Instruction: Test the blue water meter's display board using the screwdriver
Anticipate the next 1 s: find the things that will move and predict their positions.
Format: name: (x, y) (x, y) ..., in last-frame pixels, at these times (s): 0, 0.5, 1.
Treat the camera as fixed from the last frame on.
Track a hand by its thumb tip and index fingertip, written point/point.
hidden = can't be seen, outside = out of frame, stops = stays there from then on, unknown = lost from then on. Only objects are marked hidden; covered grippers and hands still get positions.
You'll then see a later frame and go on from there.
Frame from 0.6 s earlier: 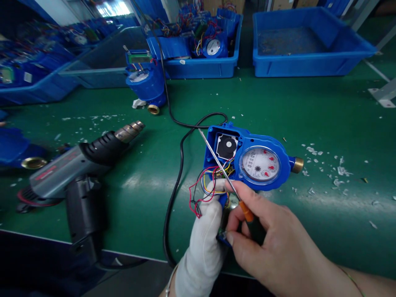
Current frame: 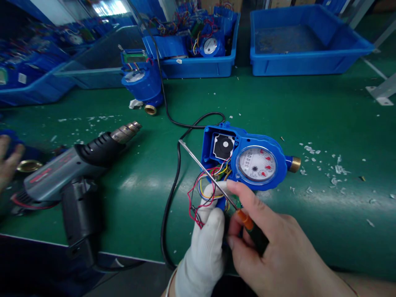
screwdriver with orange and black handle: (234, 206) (242, 198) (227, 204)
left hand: (214, 223)/(214, 209) (223, 215)/(219, 192) (209, 214)/(208, 195)
right hand: (245, 231)/(223, 184) (240, 235)/(223, 182) (238, 232)/(213, 183)

